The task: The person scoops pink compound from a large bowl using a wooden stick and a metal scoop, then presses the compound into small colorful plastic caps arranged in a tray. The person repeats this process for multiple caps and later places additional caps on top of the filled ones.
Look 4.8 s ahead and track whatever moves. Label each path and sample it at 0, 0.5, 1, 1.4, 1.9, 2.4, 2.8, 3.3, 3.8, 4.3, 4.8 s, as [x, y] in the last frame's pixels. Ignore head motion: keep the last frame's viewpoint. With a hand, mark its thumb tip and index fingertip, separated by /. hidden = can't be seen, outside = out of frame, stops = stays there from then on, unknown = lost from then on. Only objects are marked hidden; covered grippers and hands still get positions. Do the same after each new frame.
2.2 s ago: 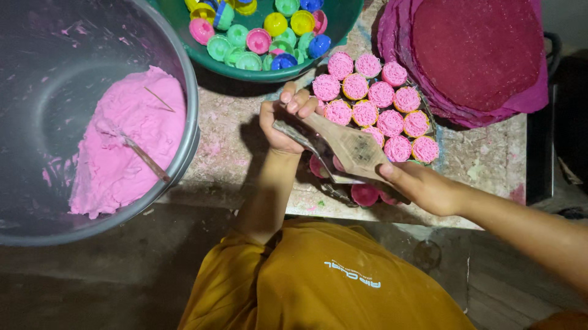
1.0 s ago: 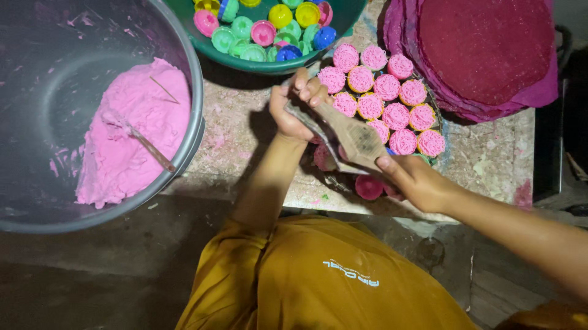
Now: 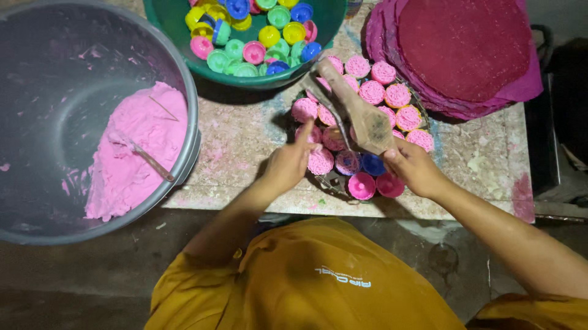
wooden dough press with brass barrel: [364, 124] [377, 144] [367, 146] [367, 141] [377, 135] [393, 147] [389, 147] [395, 146] [427, 139] [468, 188] [479, 197]
left hand: [306, 154]/[304, 123] [315, 84]/[328, 96] [313, 93]/[317, 108] [314, 85]/[318, 99] [340, 122]/[351, 137] [366, 139]/[367, 121] [351, 81]/[352, 101] [367, 77]/[364, 97] [368, 156]/[375, 126] [362, 183]/[369, 178] [363, 178]/[365, 174]
right hand: [387, 150]/[381, 159] [407, 158]/[404, 185] [392, 163]/[396, 178] [393, 156]/[397, 172] [405, 157]/[404, 175] [425, 168]/[421, 194] [412, 167]/[408, 173] [417, 167]/[422, 176] [445, 172]/[433, 188] [471, 231]/[432, 218] [476, 242]/[440, 223]

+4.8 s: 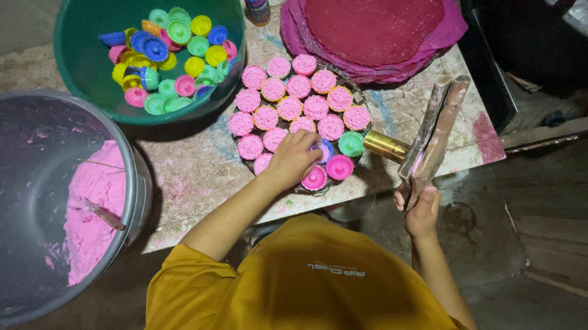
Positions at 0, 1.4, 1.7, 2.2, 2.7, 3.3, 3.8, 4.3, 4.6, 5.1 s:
wooden dough press with brass barrel: [428, 145] [178, 303] [88, 318] [7, 267] [11, 268] [9, 263] outside outside outside outside
wooden-handled dough spatula: [104, 215] [104, 215] [104, 215] [104, 215] [69, 215] [108, 223] [20, 187] [9, 215] outside [17, 222]
left hand: [316, 162]/[318, 158] [167, 320]/[177, 307] outside/[100, 314] [50, 274]/[39, 265] [37, 262]/[18, 266] [44, 253]/[11, 253] [13, 239]/outside [17, 232]/outside outside outside
right hand: [437, 188]/[405, 182] [167, 302]/[197, 268] [89, 282]/[121, 250] [54, 210]/[40, 177] [94, 206]/[93, 207] [118, 219]/[118, 223] [38, 177]/[31, 170] [55, 201]/[22, 193] [34, 231]/outside [46, 225]/[20, 215]

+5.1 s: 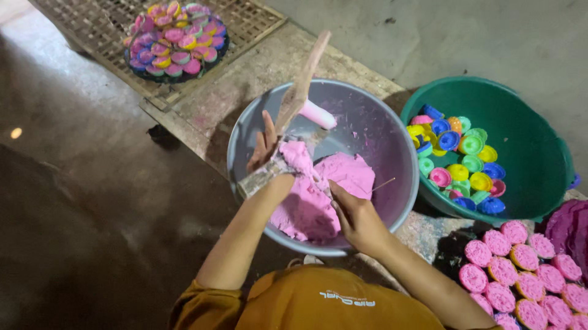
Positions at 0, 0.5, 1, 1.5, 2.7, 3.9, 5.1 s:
wooden dough press with brass barrel: [289, 147] [309, 178] [304, 178] [283, 157] [432, 228] outside outside
wooden-handled dough spatula: [326, 188] [329, 185] [333, 182] [324, 163] hidden [346, 207] [346, 207]
round tray of plastic caps: [516, 282] [516, 282] [516, 282] [516, 282] [516, 282] [517, 305] [516, 296]
left hand: [297, 153]/[280, 122] [318, 192]/[320, 156] [312, 193]/[316, 172] [294, 167]/[288, 153] [387, 258]/[399, 249] [450, 302]/[433, 261] [506, 257]/[549, 258]
right hand: [335, 206]/[329, 185] [338, 203]/[331, 185] [359, 205]/[350, 188] [354, 190]/[347, 166] [517, 226]/[480, 162] outside outside

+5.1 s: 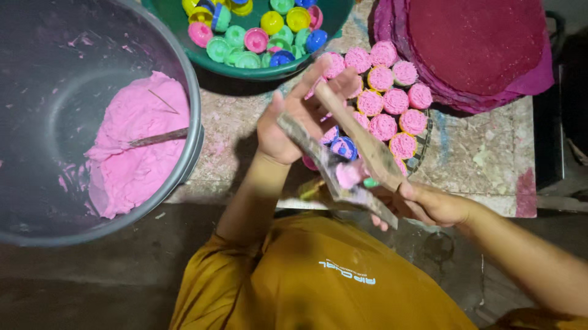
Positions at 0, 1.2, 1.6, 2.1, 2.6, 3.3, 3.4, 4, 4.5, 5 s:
wooden dough press with brass barrel: [356, 163] [329, 141] [330, 133] [338, 131] [351, 122] [370, 145] [375, 137] [364, 135] [367, 130] [370, 117]
left hand: [276, 102]/[322, 74] [257, 90]/[269, 92] [264, 79]/[271, 83] [270, 72]/[279, 79] [297, 101]/[321, 119] [294, 75]/[329, 79] [307, 69]/[324, 89] [310, 73]/[316, 90] [314, 68]/[320, 84] [316, 54]/[330, 68]
right hand: [409, 182]/[364, 186] [362, 157]/[371, 184] [359, 151]/[364, 175] [366, 149]/[378, 178] [378, 147]/[368, 159] [405, 156]/[397, 187] [408, 153]/[411, 187] [386, 152]/[387, 151] [389, 146]/[392, 152] [397, 137]/[396, 157]

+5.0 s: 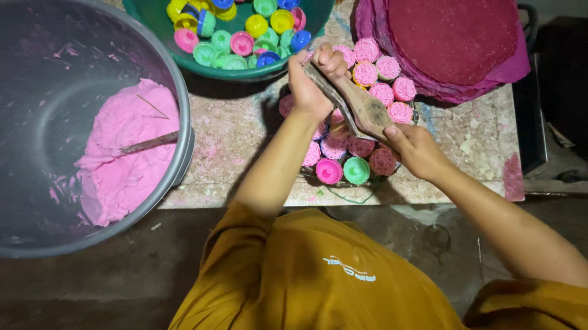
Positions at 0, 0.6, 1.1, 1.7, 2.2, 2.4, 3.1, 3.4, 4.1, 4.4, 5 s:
wooden dough press with brass barrel: [362, 110] [393, 98] [440, 133] [457, 141] [384, 162] [373, 159] [387, 167] [403, 158] [456, 183] [453, 178] [451, 165]
left hand: [305, 51]/[320, 64] [314, 150]/[326, 131] [345, 149]/[341, 138] [332, 140]/[330, 136] [346, 92]/[348, 114] [332, 92]/[334, 115] [351, 132]/[355, 132] [350, 178]/[348, 145] [339, 183]/[352, 175] [340, 182]/[352, 176] [347, 189]/[351, 177]
right hand: [389, 128]/[390, 148] [415, 126]/[402, 145] [450, 180]/[414, 168] [465, 188]/[425, 177] [412, 178]/[407, 200] [395, 177]/[397, 177] [416, 190]/[415, 203] [425, 191]/[407, 198] [457, 225]/[422, 214] [454, 220]/[421, 207] [452, 209]/[417, 200]

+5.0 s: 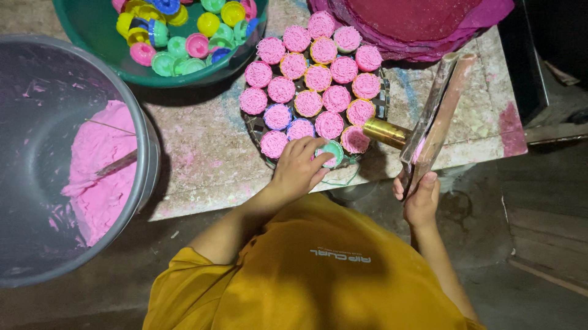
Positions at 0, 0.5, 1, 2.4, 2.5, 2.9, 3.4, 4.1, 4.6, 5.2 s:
wooden dough press with brass barrel: [430, 128] [304, 208] [186, 278] [10, 230] [9, 230] outside outside [29, 190] [26, 197] outside
wooden-handled dough spatula: [118, 164] [118, 164] [118, 164] hidden hidden [105, 172] [24, 133] [16, 165] [10, 189] outside
left hand: [325, 172]/[327, 159] [328, 225]/[343, 214] [155, 315]/[160, 289] [33, 217]/[4, 216] [32, 216]/[1, 214] outside [7, 203]/outside [57, 196]/[12, 171] [51, 194]/[43, 185] outside
right hand: [435, 175]/[402, 171] [345, 231]/[357, 188] [219, 272]/[228, 230] [86, 149]/[79, 150] [87, 155]/[83, 149] [87, 176]/[92, 176] [1, 140]/outside [46, 194]/[24, 187] [15, 188]/outside [36, 197]/outside

